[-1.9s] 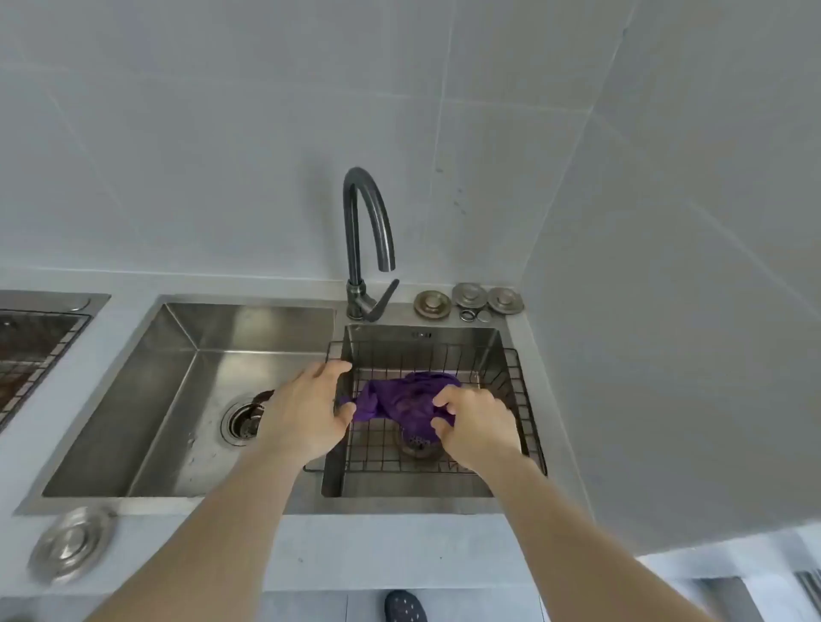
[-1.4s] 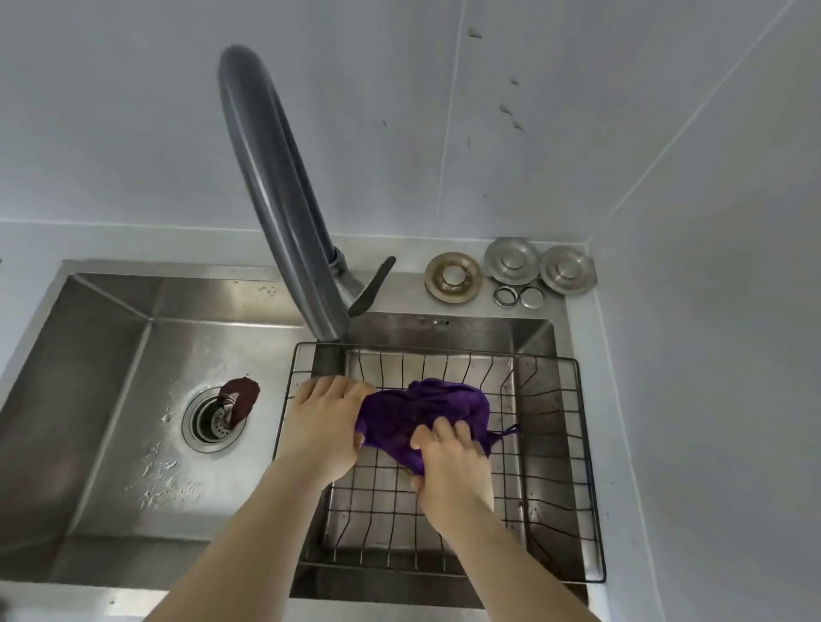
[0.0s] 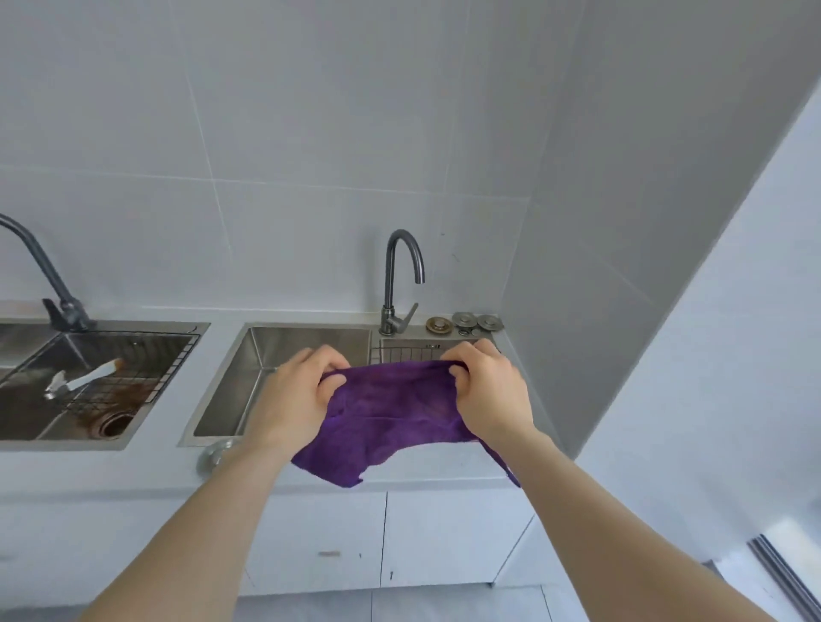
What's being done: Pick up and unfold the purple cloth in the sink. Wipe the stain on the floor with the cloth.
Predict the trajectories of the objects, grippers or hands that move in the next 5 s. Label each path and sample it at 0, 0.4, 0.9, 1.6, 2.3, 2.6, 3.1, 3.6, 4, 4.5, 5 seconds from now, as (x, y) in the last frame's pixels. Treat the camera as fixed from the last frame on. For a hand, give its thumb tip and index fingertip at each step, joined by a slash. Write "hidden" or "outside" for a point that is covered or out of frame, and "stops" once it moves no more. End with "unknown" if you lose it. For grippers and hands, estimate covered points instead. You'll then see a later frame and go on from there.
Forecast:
purple cloth: (391, 413) (458, 468) (533, 617) outside outside outside outside outside outside outside outside
left hand: (336, 375)/(344, 372) (412, 428)/(410, 424) (483, 596)/(485, 595) outside outside outside outside outside stops
right hand: (461, 362)/(443, 358) (557, 417)/(531, 409) (626, 580)/(601, 570) outside outside outside outside outside outside outside outside

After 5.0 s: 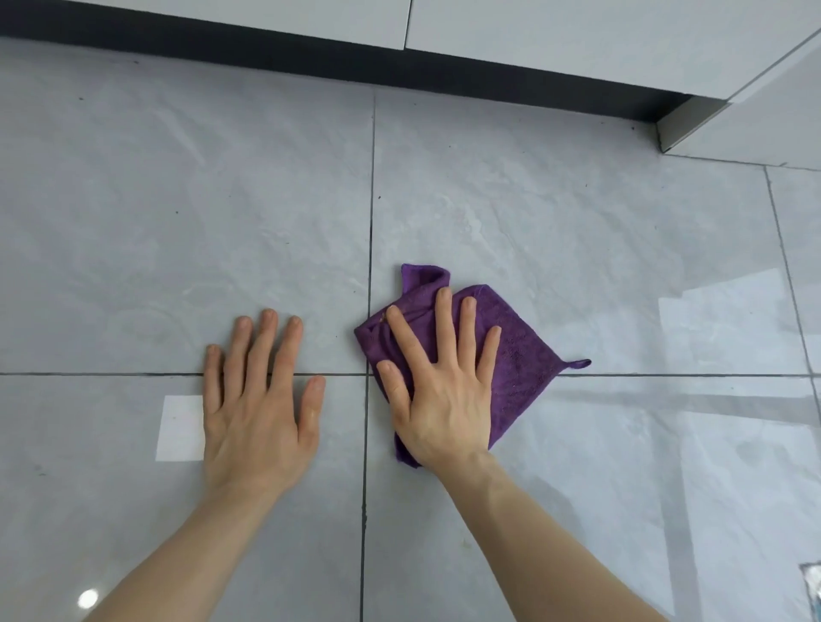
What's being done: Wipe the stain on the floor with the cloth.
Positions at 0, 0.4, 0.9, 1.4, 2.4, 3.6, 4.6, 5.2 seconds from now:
purple cloth: (455, 359) (442, 428) (490, 354) (427, 415) (462, 547) (574, 444) (473, 505) outside
left hand: (309, 378)/(284, 321) (308, 379)/(283, 322) (311, 381)/(282, 324) (315, 377)/(285, 322) (332, 406)/(306, 351) (310, 378)/(280, 322) (339, 392)/(314, 334) (414, 461)/(405, 401)
right hand: (387, 358)/(399, 311) (374, 444)/(376, 392) (432, 331)/(461, 290) (358, 424)/(366, 370) (449, 470)/(461, 503) (532, 409)/(561, 373) (429, 513)/(436, 460) outside/(435, 575)

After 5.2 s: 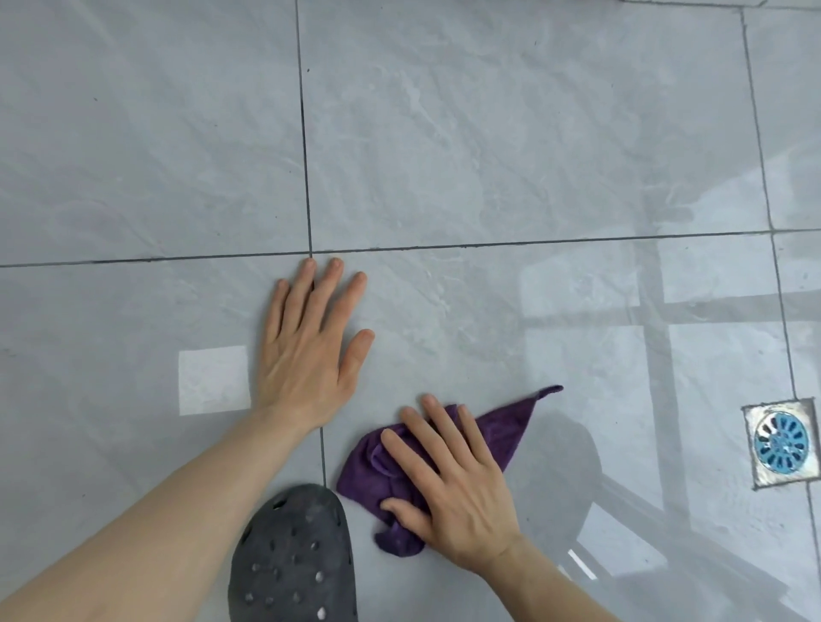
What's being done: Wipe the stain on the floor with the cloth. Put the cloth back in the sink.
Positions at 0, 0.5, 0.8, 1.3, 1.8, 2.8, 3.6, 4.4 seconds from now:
purple cloth: (423, 468) (414, 305) (398, 205) (413, 263) (406, 242) (433, 332) hidden hidden
left hand: (362, 327)/(350, 275) (353, 316)/(340, 264) (355, 266)/(320, 204) (401, 298)/(408, 209) (396, 262)/(393, 212) (410, 333)/(412, 308) unknown
right hand: (384, 490)/(390, 425) (387, 302)/(392, 255) (364, 200)/(369, 145) (397, 299)/(427, 231) (421, 259)/(423, 228) (458, 332)/(460, 325) unknown

